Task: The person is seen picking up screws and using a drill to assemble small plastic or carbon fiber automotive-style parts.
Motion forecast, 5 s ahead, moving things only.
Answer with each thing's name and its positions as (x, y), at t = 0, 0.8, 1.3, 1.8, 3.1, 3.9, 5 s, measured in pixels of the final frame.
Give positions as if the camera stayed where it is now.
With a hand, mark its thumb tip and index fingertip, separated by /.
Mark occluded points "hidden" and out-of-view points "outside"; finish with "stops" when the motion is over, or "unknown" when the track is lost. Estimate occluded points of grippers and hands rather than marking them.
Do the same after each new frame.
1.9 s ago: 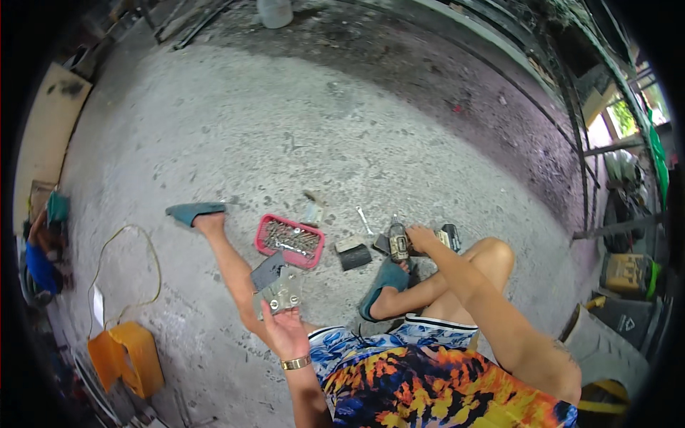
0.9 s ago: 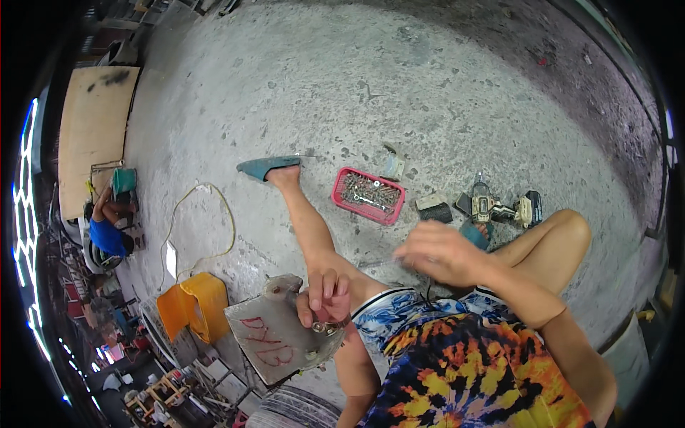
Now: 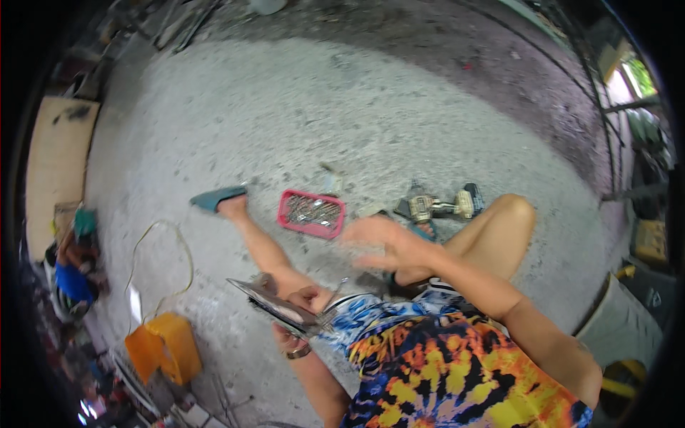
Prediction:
cordless impact driver: (439, 207) (435, 203) (386, 246) (384, 273) (406, 211) (455, 194) (455, 194)
carbon fiber panel with bolted bracket: (278, 305) (285, 251) (266, 254) (267, 265) (309, 230) (376, 192) (429, 142)
small silver wrench: (335, 294) (328, 270) (312, 268) hidden hidden (378, 232) (378, 255)
left hand: (283, 326)/(301, 312) (275, 279)/(282, 261) (263, 286)/(267, 265) (265, 304)/(269, 279) (293, 258)/(303, 252) (365, 208)/(371, 204) (374, 250)/(363, 210)
right hand: (360, 254)/(346, 241) (437, 210)/(433, 191) (390, 280)/(370, 257) (388, 298)/(368, 278) (412, 226)/(400, 204) (400, 185)/(398, 191) (393, 206)/(381, 191)

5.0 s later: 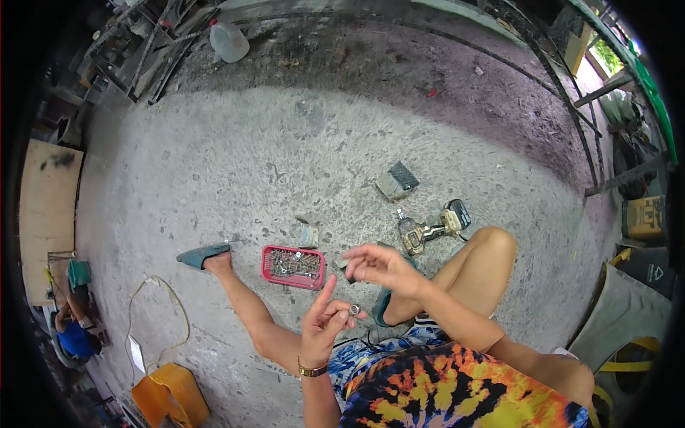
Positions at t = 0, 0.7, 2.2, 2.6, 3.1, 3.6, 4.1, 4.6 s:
curved gray metal bracket: (308, 232) (308, 232) (308, 232) (308, 232) (308, 232) (308, 232) (308, 232) (328, 251)
small silver wrench: (353, 310) (359, 317) (363, 313) (362, 322) (362, 328) stops
left hand: (344, 311)/(329, 275) (350, 349)/(340, 320) (360, 344)/(355, 315) (329, 311)/(330, 315) (350, 308)/(349, 309) (343, 291)/(341, 297) (306, 249)/(310, 253) (304, 241)/(310, 240)
right hand: (357, 268)/(345, 254) (344, 329)/(333, 328) (355, 329)/(347, 322) (485, 258)/(486, 255) (415, 244)/(412, 243) (360, 248)/(358, 246) (317, 224)/(321, 225) (317, 235)/(319, 234)

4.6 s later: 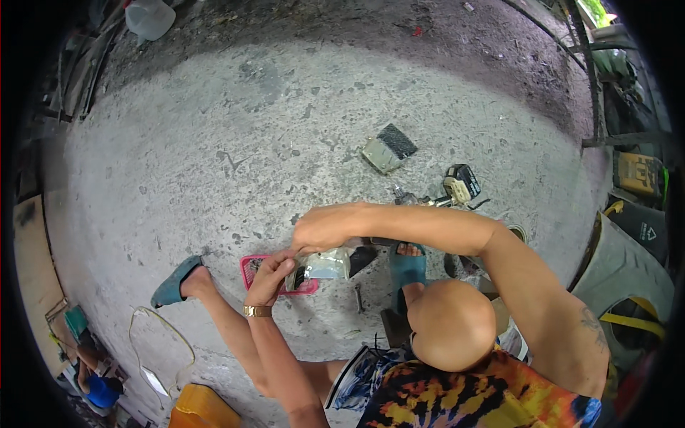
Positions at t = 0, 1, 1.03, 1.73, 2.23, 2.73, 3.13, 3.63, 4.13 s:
curved carbon fiber panel with pale edge: (362, 258) (338, 247) (340, 253) (408, 347) (404, 352) (395, 366) (395, 365) (366, 329) (371, 325)
curved gray metal bracket: (324, 264) (286, 331) (288, 333) (343, 375) (384, 379) (379, 371) (381, 365) (417, 329) (443, 284)
left hand: (291, 258)/(297, 251) (284, 351)/(261, 318) (287, 356)/(263, 324) (334, 404)/(314, 368) (381, 399)/(373, 363) (377, 372)/(364, 346) (383, 374)/(371, 349) (339, 338)/(332, 329) (354, 343)/(357, 340)
right hand: (307, 253)/(308, 247) (359, 244)/(353, 234) (361, 252)/(356, 241) (382, 309)/(375, 310) (367, 331)/(364, 329) (381, 358)/(373, 353) (381, 351)/(371, 344) (444, 334)/(439, 321) (473, 300)/(428, 273)

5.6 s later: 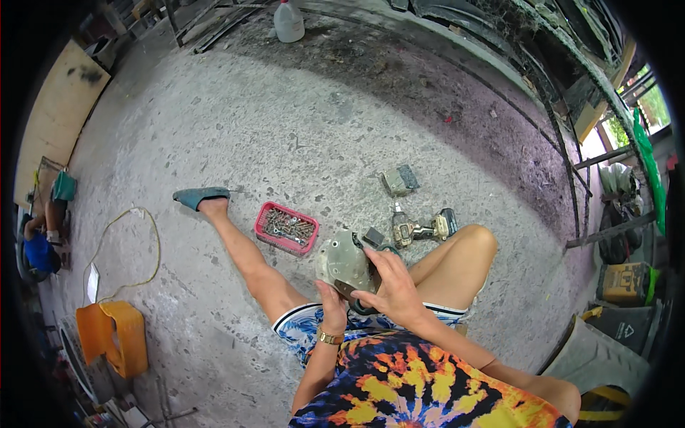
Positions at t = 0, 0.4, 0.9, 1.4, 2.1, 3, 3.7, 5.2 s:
curved carbon fiber panel with pale edge: (340, 263) (340, 264) (344, 267) (353, 272) (371, 278) (348, 293) (336, 299) (346, 294)
curved gray metal bracket: (350, 262) (352, 264) (359, 268) (362, 271) (361, 291) (324, 312) (302, 310) (318, 293)
left hand: (314, 277)/(334, 258) (318, 280)/(336, 258) (328, 283)/(344, 264) (336, 281)/(360, 277) (346, 296)/(357, 290) (303, 293)/(329, 277) (276, 295)/(316, 269) (306, 301)/(308, 276)
right hand: (357, 293)/(369, 247) (359, 294)/(368, 254) (362, 297)/(373, 259) (362, 299)/(375, 263) (385, 286)/(394, 246) (401, 271)/(393, 256) (366, 327)/(366, 304) (357, 290)/(353, 280)

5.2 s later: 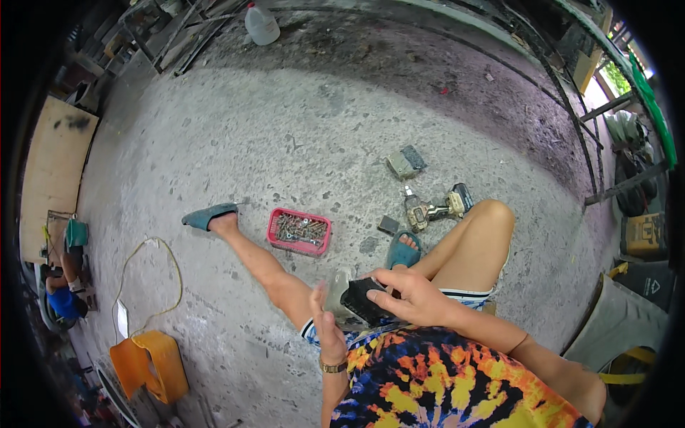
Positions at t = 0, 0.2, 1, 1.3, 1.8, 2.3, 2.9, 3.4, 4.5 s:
curved carbon fiber panel with pale edge: (362, 300) (364, 305) (406, 220) (416, 169) (423, 143) (414, 145) (415, 150) (411, 157) (414, 233)
curved gray metal bracket: (338, 295) (345, 303) (347, 161) (347, 161) (347, 161) (335, 163) (332, 195) (338, 189) (328, 285)
left hand: (323, 310)/(323, 282) (329, 307)/(319, 274) (326, 277)/(325, 276) (349, 256)/(347, 253) (366, 178)/(362, 175) (336, 176)/(333, 171) (326, 199)/(317, 203) (332, 186)/(320, 185) (300, 278)/(319, 260)
right hand: (371, 294)/(367, 283) (372, 299)/(369, 287) (414, 195)/(410, 192) (435, 145)/(429, 144) (450, 135)/(436, 133) (446, 140)/(433, 137) (444, 138)/(429, 137) (434, 147)/(427, 148) (444, 200)/(414, 207)

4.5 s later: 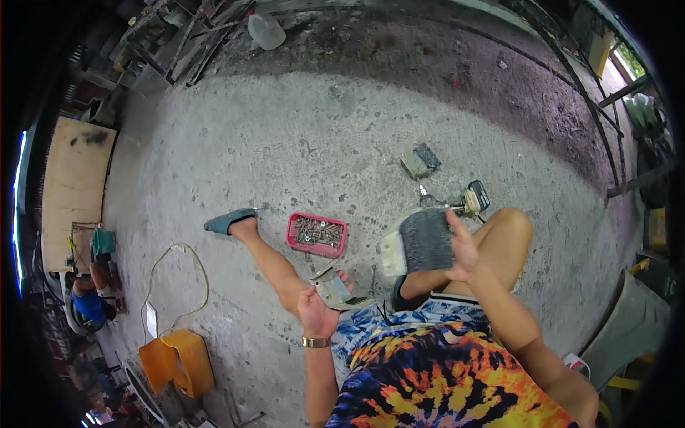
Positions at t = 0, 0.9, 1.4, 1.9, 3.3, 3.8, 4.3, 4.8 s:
curved carbon fiber panel with pale edge: (417, 243) (377, 286) (378, 283) (377, 283) (372, 303) (379, 296) stops
curved gray metal bracket: (337, 291) (347, 281) (346, 284) (343, 283) (366, 325) (353, 285) (355, 291) (358, 282)
left hand: (311, 284)/(330, 267) (347, 295)/(322, 277) (341, 296)/(317, 275) (350, 299)/(317, 277) (352, 323)/(360, 313) (337, 295)/(353, 283) (337, 301)/(355, 282) (339, 297)/(357, 277)
right hand: (448, 208)/(417, 217) (395, 270)/(375, 264) (397, 260)/(374, 265) (393, 261)/(373, 265) (382, 251)/(366, 293) (393, 267)/(385, 261) (393, 274)/(391, 260) (389, 276)/(388, 263)

